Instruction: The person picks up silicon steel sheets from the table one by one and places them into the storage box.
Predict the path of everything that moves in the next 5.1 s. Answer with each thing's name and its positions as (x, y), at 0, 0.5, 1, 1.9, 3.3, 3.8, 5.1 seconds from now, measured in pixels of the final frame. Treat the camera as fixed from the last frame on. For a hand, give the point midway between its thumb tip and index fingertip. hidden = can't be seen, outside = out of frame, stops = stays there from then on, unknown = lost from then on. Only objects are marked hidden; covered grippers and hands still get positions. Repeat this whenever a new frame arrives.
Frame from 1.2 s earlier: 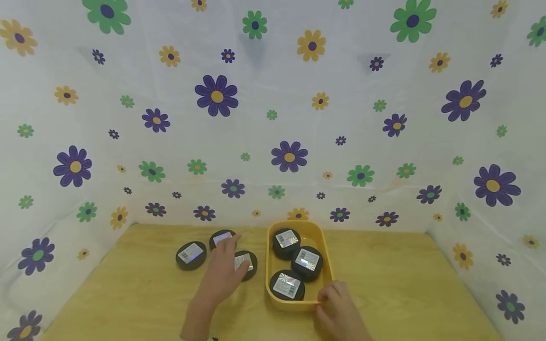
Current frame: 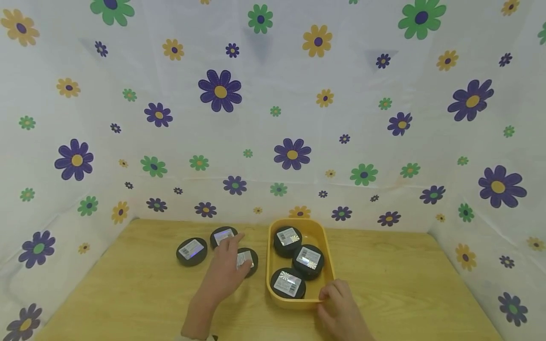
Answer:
left hand: (239, 241) (239, 241) (239, 241) (245, 250) (240, 252) (238, 252) (235, 258)

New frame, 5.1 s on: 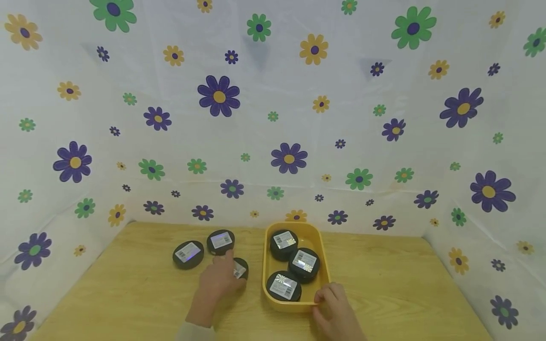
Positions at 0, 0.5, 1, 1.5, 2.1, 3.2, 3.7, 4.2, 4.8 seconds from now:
black round silicon steel sheet with label: (235, 270) (236, 273) (238, 266) (242, 260) (249, 257) (257, 260) (263, 262) (268, 264) (275, 266)
left hand: (231, 260) (231, 262) (232, 256) (237, 250) (244, 249) (251, 250) (257, 253) (264, 256) (269, 258)

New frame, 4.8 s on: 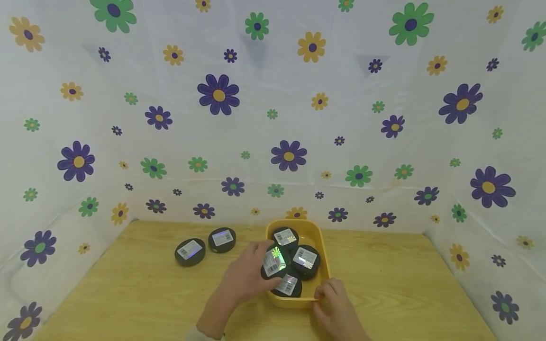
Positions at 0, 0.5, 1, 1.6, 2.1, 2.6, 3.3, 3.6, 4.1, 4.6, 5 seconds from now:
black round silicon steel sheet with label: (275, 262) (280, 267) (284, 273) (285, 275) stops
left hand: (269, 255) (275, 261) (279, 267) stops

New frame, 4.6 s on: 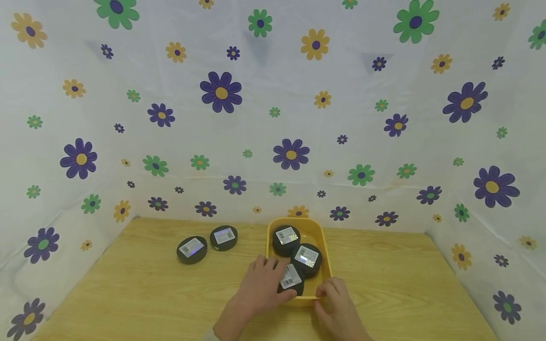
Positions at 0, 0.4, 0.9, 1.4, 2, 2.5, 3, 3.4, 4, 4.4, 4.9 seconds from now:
left hand: (283, 268) (281, 268) (275, 266) (269, 263) (260, 258) (250, 251) (240, 246) (221, 247) (192, 236) stops

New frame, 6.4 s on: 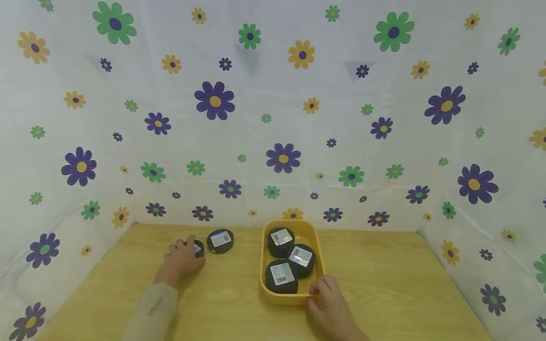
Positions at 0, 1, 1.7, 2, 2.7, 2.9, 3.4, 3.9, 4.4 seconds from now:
black round silicon steel sheet with label: (191, 252) (190, 254) (202, 245) (211, 239) (247, 235) (259, 235) (279, 238) (296, 240) (303, 250)
left hand: (194, 242) (193, 244) (203, 236) (213, 230) (248, 229) (259, 230) (276, 233) (294, 235) (299, 242)

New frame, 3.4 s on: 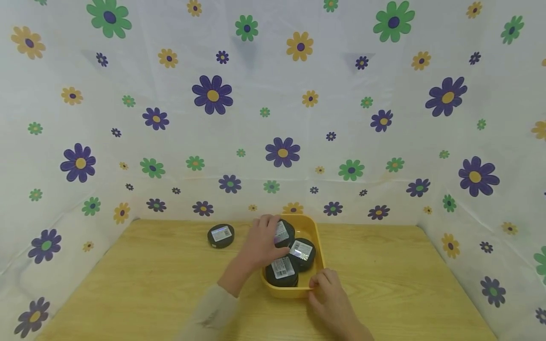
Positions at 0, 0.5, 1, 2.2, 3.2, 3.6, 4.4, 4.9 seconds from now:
black round silicon steel sheet with label: (279, 233) (296, 235) (303, 244) stops
left hand: (276, 228) (294, 230) (299, 236) (298, 240) (254, 232) (237, 236) (217, 235) (214, 233)

